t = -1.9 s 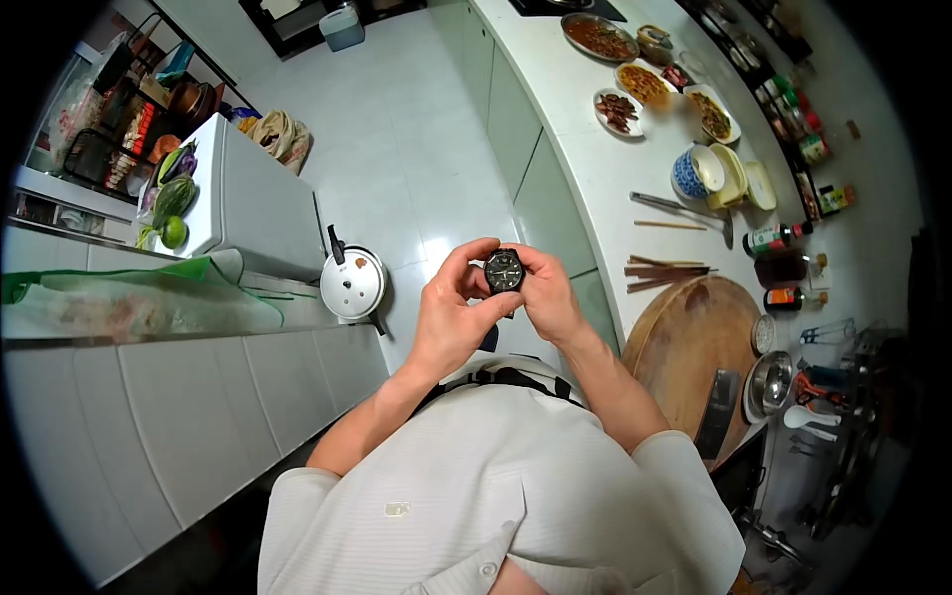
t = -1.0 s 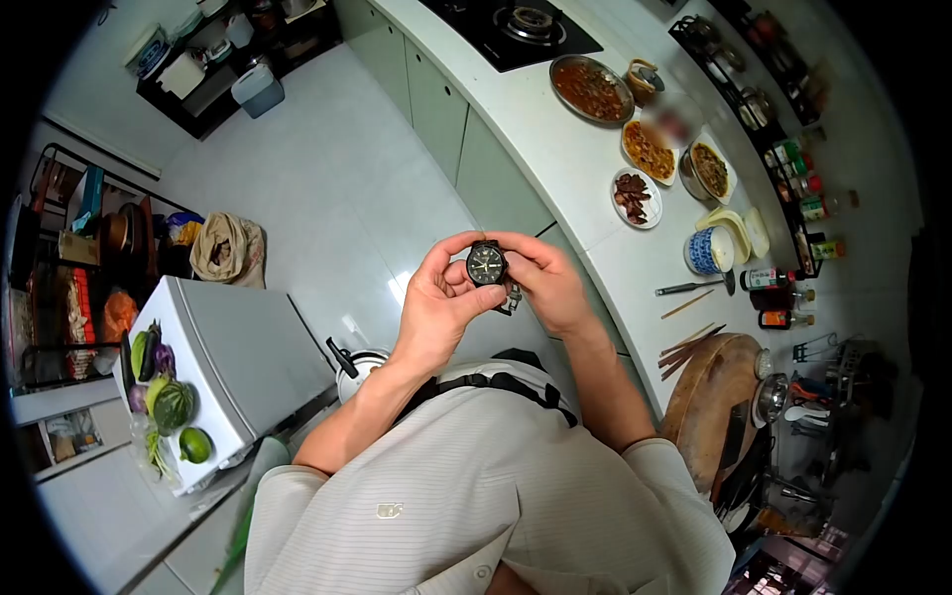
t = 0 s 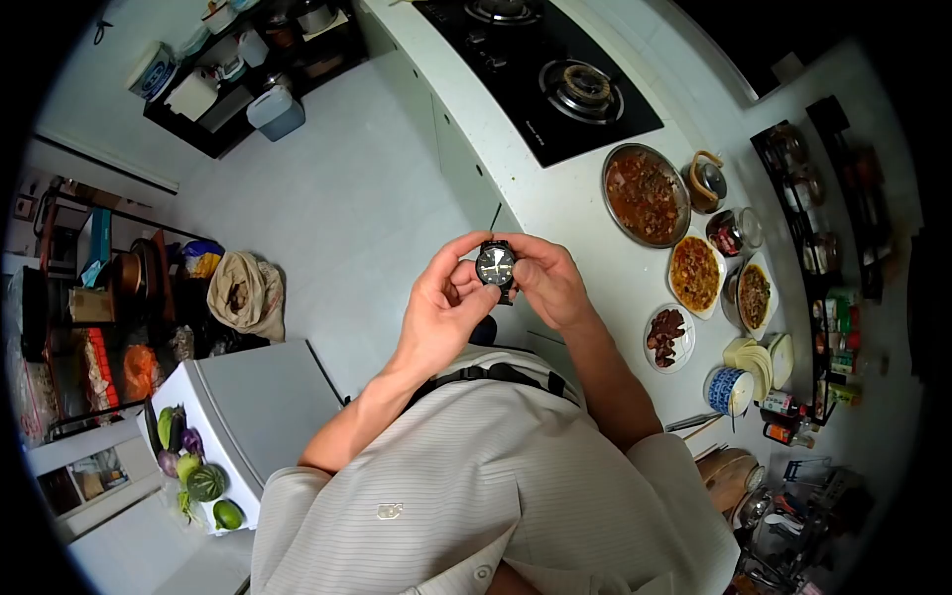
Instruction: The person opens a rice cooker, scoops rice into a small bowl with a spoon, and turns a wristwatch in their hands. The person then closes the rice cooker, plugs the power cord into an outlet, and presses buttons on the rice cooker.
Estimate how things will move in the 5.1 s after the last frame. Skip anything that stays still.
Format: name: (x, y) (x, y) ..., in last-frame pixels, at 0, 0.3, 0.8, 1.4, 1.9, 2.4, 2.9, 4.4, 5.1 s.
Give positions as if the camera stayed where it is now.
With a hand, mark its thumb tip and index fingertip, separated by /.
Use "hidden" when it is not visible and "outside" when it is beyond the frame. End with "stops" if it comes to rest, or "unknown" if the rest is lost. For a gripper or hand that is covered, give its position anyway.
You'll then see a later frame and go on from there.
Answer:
black wristwatch: (495, 265) (498, 207) (459, 115) (477, 117) (502, 167) (481, 164) (411, 63) (201, 61) (183, 67)
left hand: (494, 291)/(492, 237) (486, 225)/(493, 182) (439, 117)/(465, 92) (458, 118)/(483, 97) (498, 178)/(505, 160) (480, 176)/(484, 172) (410, 71)/(415, 71) (201, 64)/(203, 64) (185, 68)/(186, 67)
right hand: (518, 262)/(488, 240) (515, 206)/(491, 189) (472, 125)/(464, 108) (488, 127)/(481, 110) (515, 176)/(500, 176) (479, 205)/(471, 205) (406, 92)/(404, 89) (329, 91)/(332, 95) (297, 47)/(296, 49)

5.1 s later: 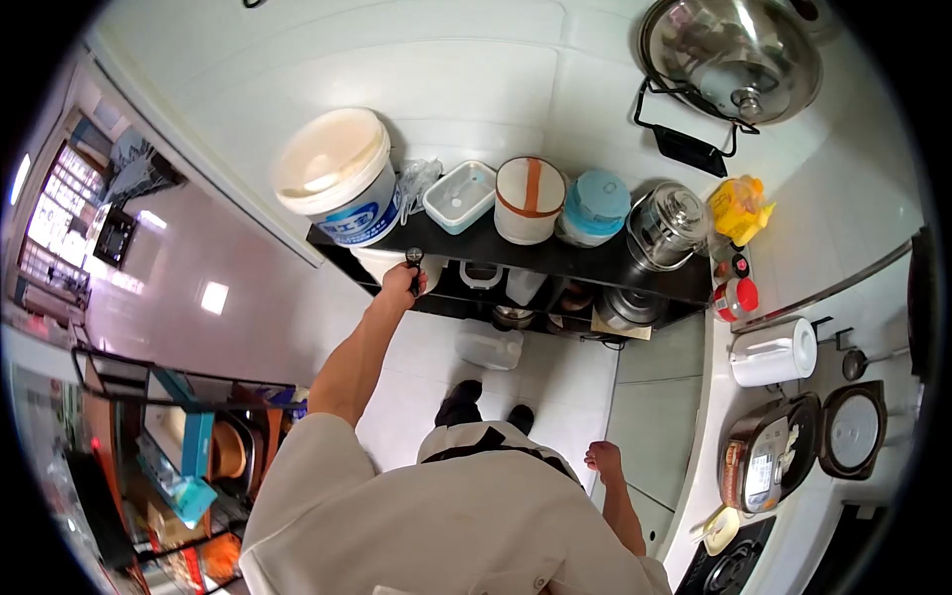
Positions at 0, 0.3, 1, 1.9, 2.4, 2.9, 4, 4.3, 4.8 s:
black wristwatch: (414, 257) (422, 227) hidden hidden hidden hidden hidden hidden hidden
silver rice cooker: (769, 452) (769, 452) (769, 452) (769, 452) (769, 452) (769, 452) (769, 452) (769, 452) (791, 454)
left hand: (415, 268)/(419, 262) (419, 237)/(422, 231) (506, 387)/(516, 373) outside outside outside (705, 534)/(711, 527) (757, 507)/(761, 502) (816, 425)/(823, 422)
right hand: (590, 447)/(587, 447) (553, 473)/(551, 478) (523, 505)/(521, 503) outside outside outside (695, 570)/(698, 564) (790, 531)/(793, 525) (881, 447)/(887, 446)

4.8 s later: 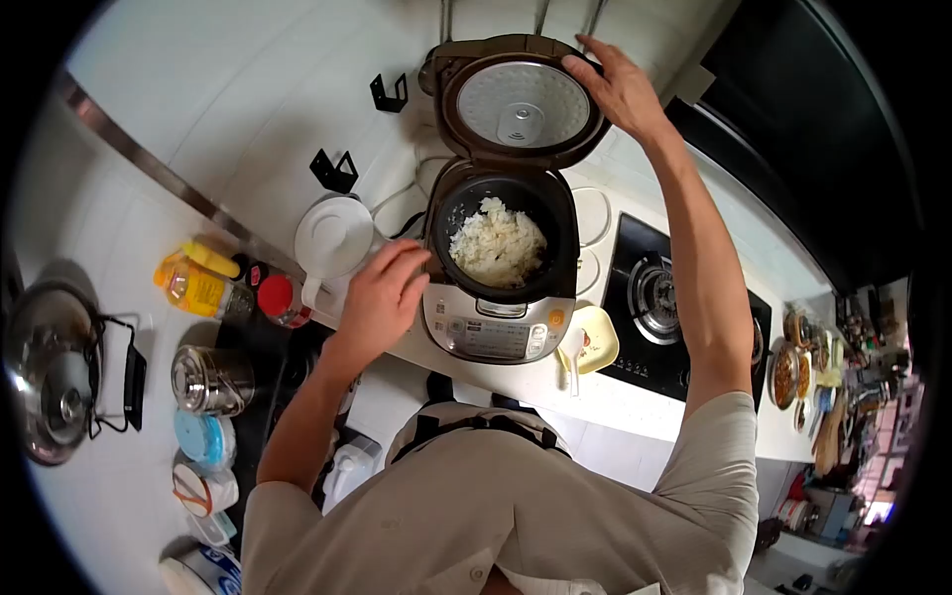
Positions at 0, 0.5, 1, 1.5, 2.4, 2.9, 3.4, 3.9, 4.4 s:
silver rice cooker: (500, 260) (504, 258) (503, 254) (498, 252) (481, 256) stops
white power cord with plug: (583, 259) (583, 259) (583, 259) (583, 259) (586, 222) (599, 123) stops
left hand: (424, 280)/(426, 257) (458, 181)/(453, 151) (499, 236)/(497, 207) (495, 229)/(493, 199) (490, 219)/(486, 187) (493, 218)/(486, 188) (493, 219)/(485, 187) (493, 218)/(485, 187) (488, 216)/(477, 188)
right hand: (571, 62)/(586, 38) (566, 238)/(570, 208) (549, 289)/(553, 259) (549, 317)/(574, 299) (593, 222)/(589, 211) (598, 130)/(595, 140) (593, 123)/(588, 138) (595, 115)/(604, 134) (590, 157)/(597, 176)

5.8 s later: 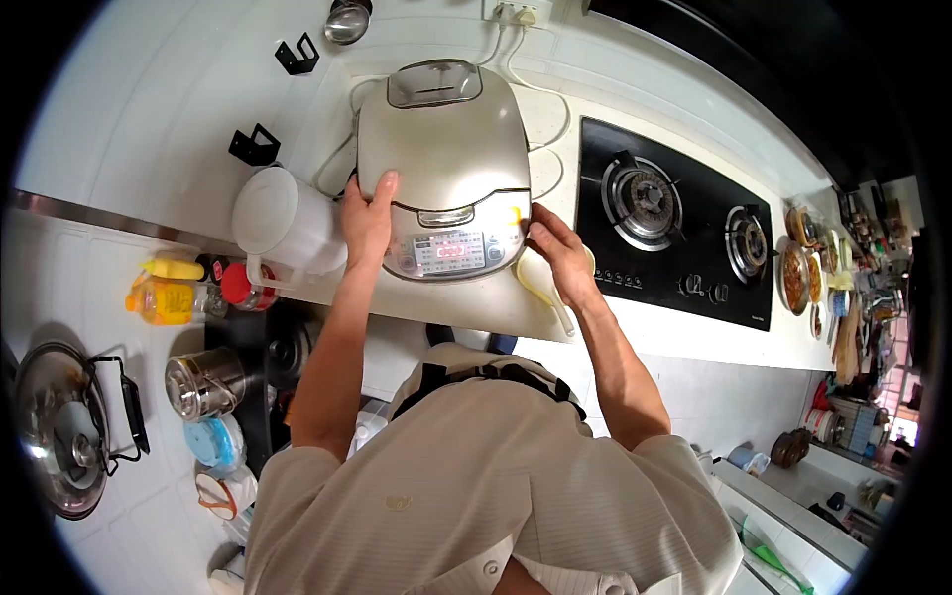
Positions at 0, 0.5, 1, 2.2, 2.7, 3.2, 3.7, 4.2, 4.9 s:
left hand: (395, 173)/(373, 172) (393, 175)/(375, 174) (400, 194)/(370, 174) stops
right hand: (533, 224)/(530, 208) (528, 236)/(530, 212) (510, 238)/(528, 209) stops

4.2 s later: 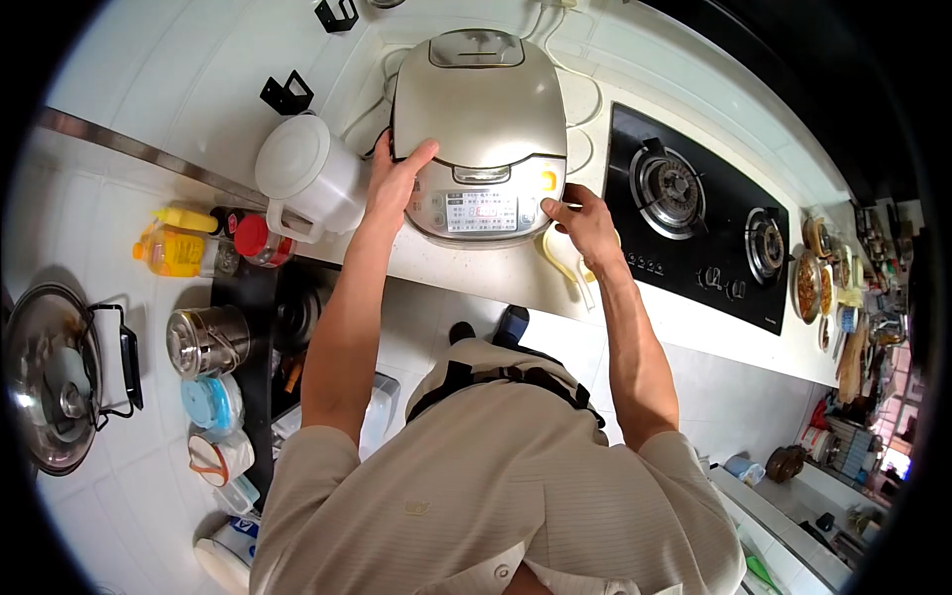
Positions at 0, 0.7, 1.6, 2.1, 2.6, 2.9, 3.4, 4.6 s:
small yellow bowl: (573, 248) (573, 248) (573, 248) (573, 248) (573, 248) (573, 248) (573, 248) (607, 244)
white rice spoon: (576, 271) (576, 271) (576, 271) (576, 271) (576, 271) (576, 271) (576, 271) (597, 265)
right hand: (544, 200)/(557, 190) (546, 201)/(558, 193) (545, 202)/(557, 194) (546, 202)/(558, 195) (551, 199)/(563, 186) (549, 181)/(562, 167) (547, 179)/(565, 170) (608, 272)/(602, 276)

